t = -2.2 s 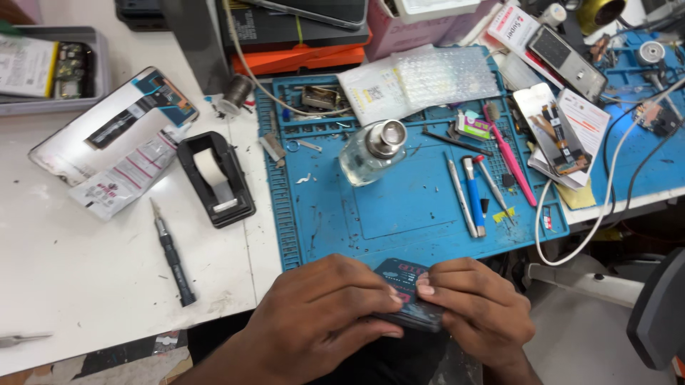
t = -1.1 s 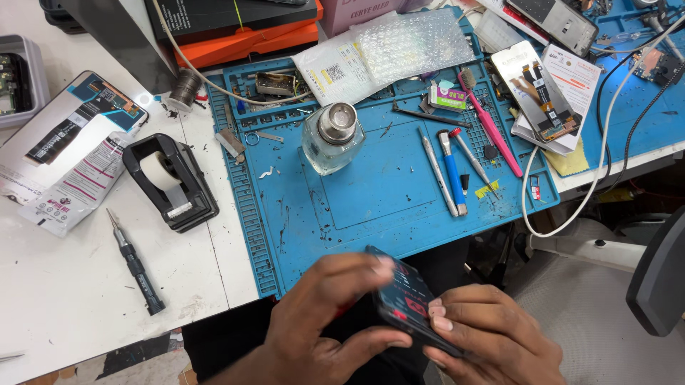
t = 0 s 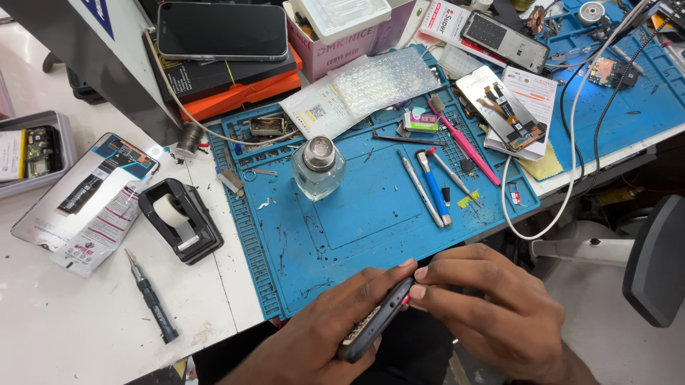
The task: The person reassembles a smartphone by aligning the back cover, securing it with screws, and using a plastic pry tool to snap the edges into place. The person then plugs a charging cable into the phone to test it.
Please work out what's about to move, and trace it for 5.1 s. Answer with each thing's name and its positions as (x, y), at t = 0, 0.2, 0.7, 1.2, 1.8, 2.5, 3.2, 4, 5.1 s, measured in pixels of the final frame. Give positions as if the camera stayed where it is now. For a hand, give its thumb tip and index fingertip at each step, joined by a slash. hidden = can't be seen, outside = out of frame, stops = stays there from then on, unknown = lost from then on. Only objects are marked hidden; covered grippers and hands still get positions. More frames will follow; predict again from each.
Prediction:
black smartphone with red-printed screen film: (378, 319) (373, 320) (293, 270) (300, 269) (314, 281) (323, 308) (322, 316) (301, 330) (319, 329)
silver craft knife: (421, 188) (421, 188) (421, 188) (421, 188) (424, 201) (411, 267) (447, 261) (421, 213) (368, 212)
left hand: (369, 345)/(408, 259) (365, 351)/(405, 261) (302, 262)/(313, 223) (304, 256)/(311, 212) (318, 278)/(336, 237) (332, 321)/(353, 272) (331, 329)/(356, 277) (311, 333)/(327, 275) (323, 332)/(345, 287)
right hand: (411, 303)/(418, 284) (422, 307)/(420, 288) (458, 190)/(463, 183) (425, 175)/(435, 167) (409, 203)/(414, 186) (408, 283)/(394, 255) (429, 276)/(432, 245) (414, 230)/(402, 196) (404, 143)/(405, 134)

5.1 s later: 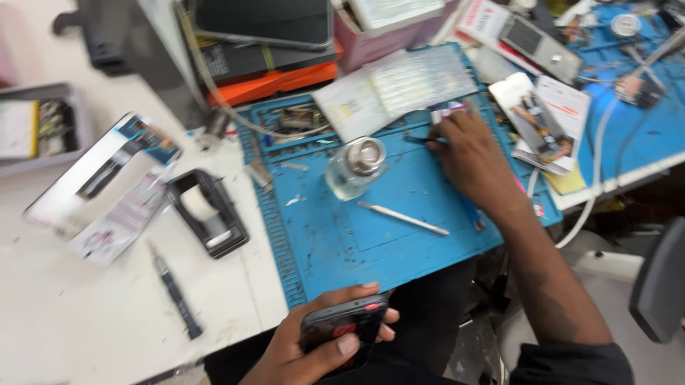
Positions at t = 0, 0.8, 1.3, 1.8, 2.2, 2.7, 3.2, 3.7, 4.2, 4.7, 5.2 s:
black smartphone with red-printed screen film: (345, 332) (345, 335) (327, 342) (313, 311) (332, 335) (340, 340) (344, 344) (345, 350) (351, 355) (351, 358) (351, 352)
black tweezers: (435, 141) (434, 299) (426, 279) (459, 247) (442, 303) (434, 316) (440, 317) (440, 319) (437, 334) (432, 338) (431, 333)
left hand: (352, 336)/(370, 290) (352, 348)/(375, 298) (331, 334)/(376, 268) (316, 302)/(352, 247) (341, 352)/(374, 294) (356, 358)/(384, 303) (359, 369)/(389, 306) (360, 372)/(389, 311) (358, 378)/(391, 313) stops
right hand: (431, 146)/(434, 137) (448, 304)/(432, 278) (427, 289)/(415, 264) (446, 253)/(433, 231) (440, 307)/(432, 282) (441, 327)/(420, 300) (446, 327)/(433, 297) (442, 330)/(427, 298) (444, 353)/(424, 317) (441, 354)/(424, 321) (428, 339)/(422, 319)

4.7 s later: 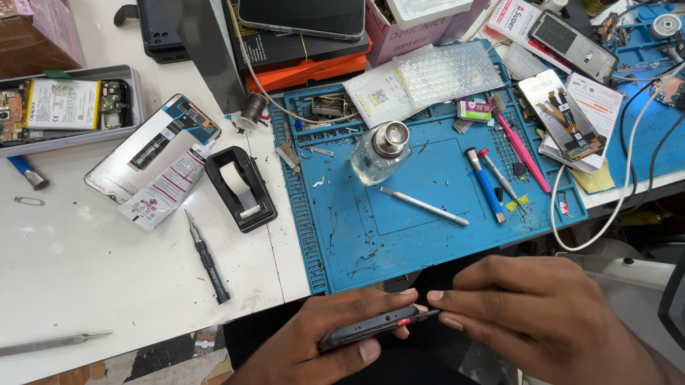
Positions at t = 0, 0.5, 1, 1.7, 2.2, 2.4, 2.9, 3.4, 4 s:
black smartphone with red-printed screen film: (369, 328) (369, 324) (370, 327) (363, 316) (381, 322) (385, 327) (385, 315) (380, 303) (390, 299)
black tweezers: (449, 310) (449, 304) (458, 302) (440, 280) (452, 309) (461, 315) (457, 305) (459, 299) (462, 287)
left hand: (378, 350)/(411, 293) (377, 348)/(407, 296) (377, 346)/(406, 289) (369, 334)/(400, 282) (383, 345)/(400, 273) (389, 352)/(405, 297) (386, 332)/(383, 303) (390, 319)/(384, 285) (402, 311)/(392, 283)
right hand: (458, 331)/(442, 298) (445, 315)/(440, 294) (445, 319)/(435, 308) (441, 292)/(440, 267) (408, 335)/(410, 298) (417, 336)/(422, 310) (409, 329)/(414, 300) (406, 310)/(416, 281) (413, 303)/(423, 288)

